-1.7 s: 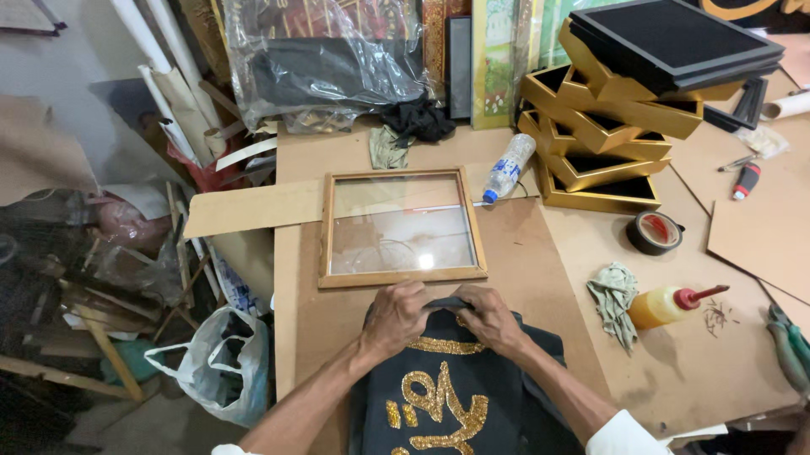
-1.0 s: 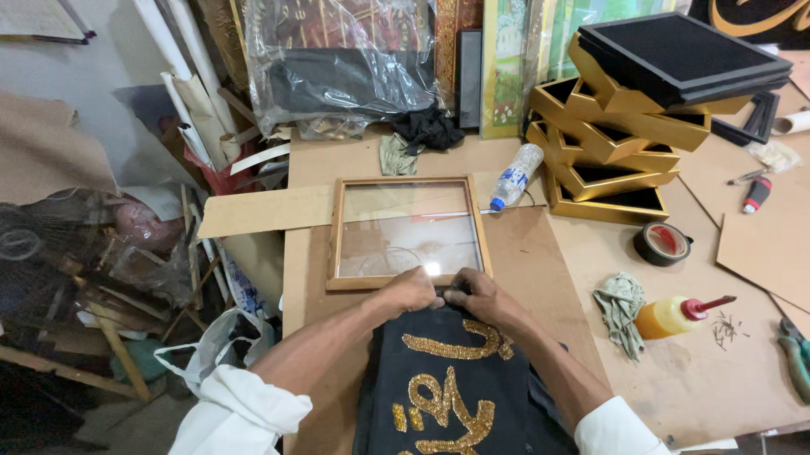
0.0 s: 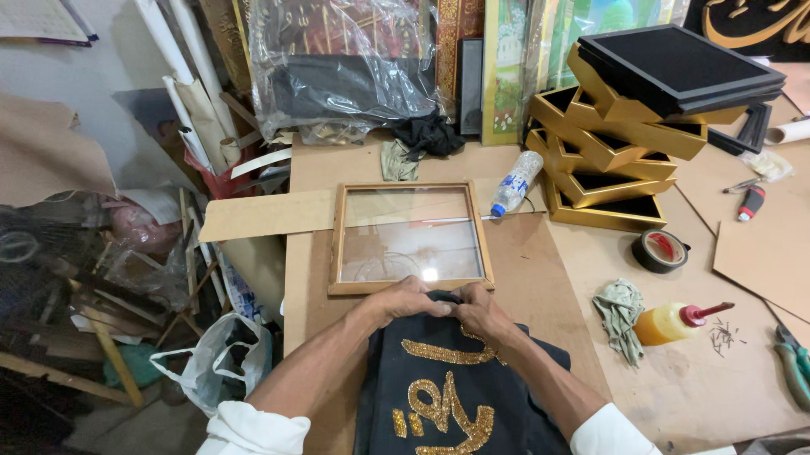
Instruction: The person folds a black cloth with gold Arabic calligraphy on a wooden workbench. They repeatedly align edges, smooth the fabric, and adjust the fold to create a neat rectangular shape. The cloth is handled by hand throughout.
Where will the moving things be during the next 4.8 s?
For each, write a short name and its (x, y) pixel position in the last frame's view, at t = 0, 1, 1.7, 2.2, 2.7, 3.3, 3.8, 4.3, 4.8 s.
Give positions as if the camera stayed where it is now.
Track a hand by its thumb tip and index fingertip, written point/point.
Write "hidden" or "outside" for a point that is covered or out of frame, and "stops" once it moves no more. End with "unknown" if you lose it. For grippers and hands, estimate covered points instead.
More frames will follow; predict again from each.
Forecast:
black cloth with gold Arabic calligraphy: (451, 396) (448, 394) (451, 395) (453, 370) (478, 341) (446, 403) (455, 392) (452, 391) (458, 399)
left hand: (444, 311)/(439, 313) (437, 299)/(429, 300) (435, 285)/(421, 297) (424, 322)/(422, 315) (419, 310)/(426, 279) (392, 313)/(396, 315) (409, 299)/(400, 304) (395, 301)/(403, 304) (414, 296)/(419, 293)
right hand: (443, 306)/(447, 313) (434, 312)/(434, 314) (429, 307)/(443, 314) (431, 308)/(440, 313) (424, 333)/(420, 315) (442, 324)/(430, 304) (419, 303)/(434, 309) (416, 299)/(429, 313) (424, 303)/(439, 316)

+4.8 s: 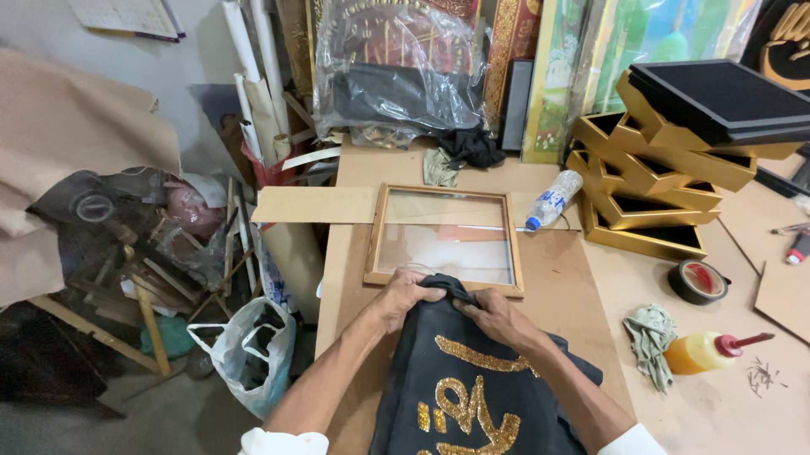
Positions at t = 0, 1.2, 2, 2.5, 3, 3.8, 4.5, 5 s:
black cloth with gold Arabic calligraphy: (478, 399) (518, 374) (508, 387) (529, 408) (539, 429) (504, 421) (469, 405) (483, 381)
left hand: (445, 293)/(450, 292) (429, 294)/(456, 301) (419, 345)/(424, 357) (428, 381)/(434, 391) (440, 409)/(445, 418) (401, 401)/(408, 408) (373, 387)/(384, 393) (392, 349)/(407, 346)
right hand: (454, 302)/(466, 318) (624, 328)/(612, 326) (619, 403)/(603, 387) (639, 415)/(625, 408) (648, 426)/(632, 418) (623, 435)/(606, 421) (579, 404)/(561, 397) (577, 370)/(559, 361)

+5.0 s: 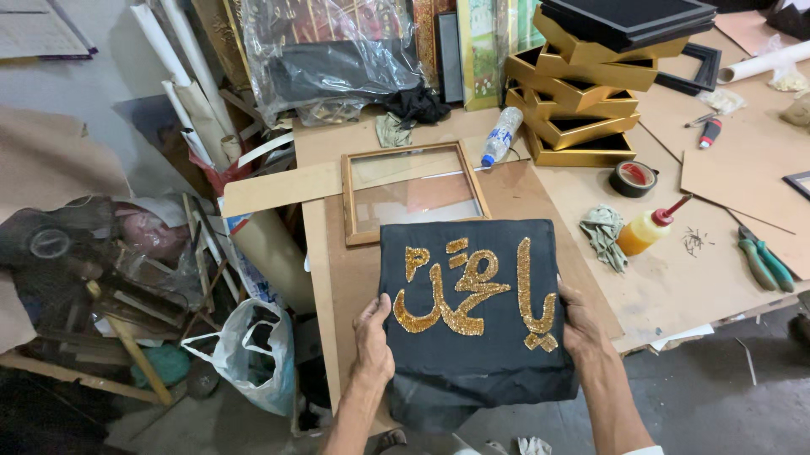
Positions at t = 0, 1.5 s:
black cloth with gold Arabic calligraphy: (472, 301) (497, 268)
left hand: (385, 294)/(398, 290) (418, 239)/(410, 235)
right hand: (549, 270)/(532, 268) (571, 262)/(562, 261)

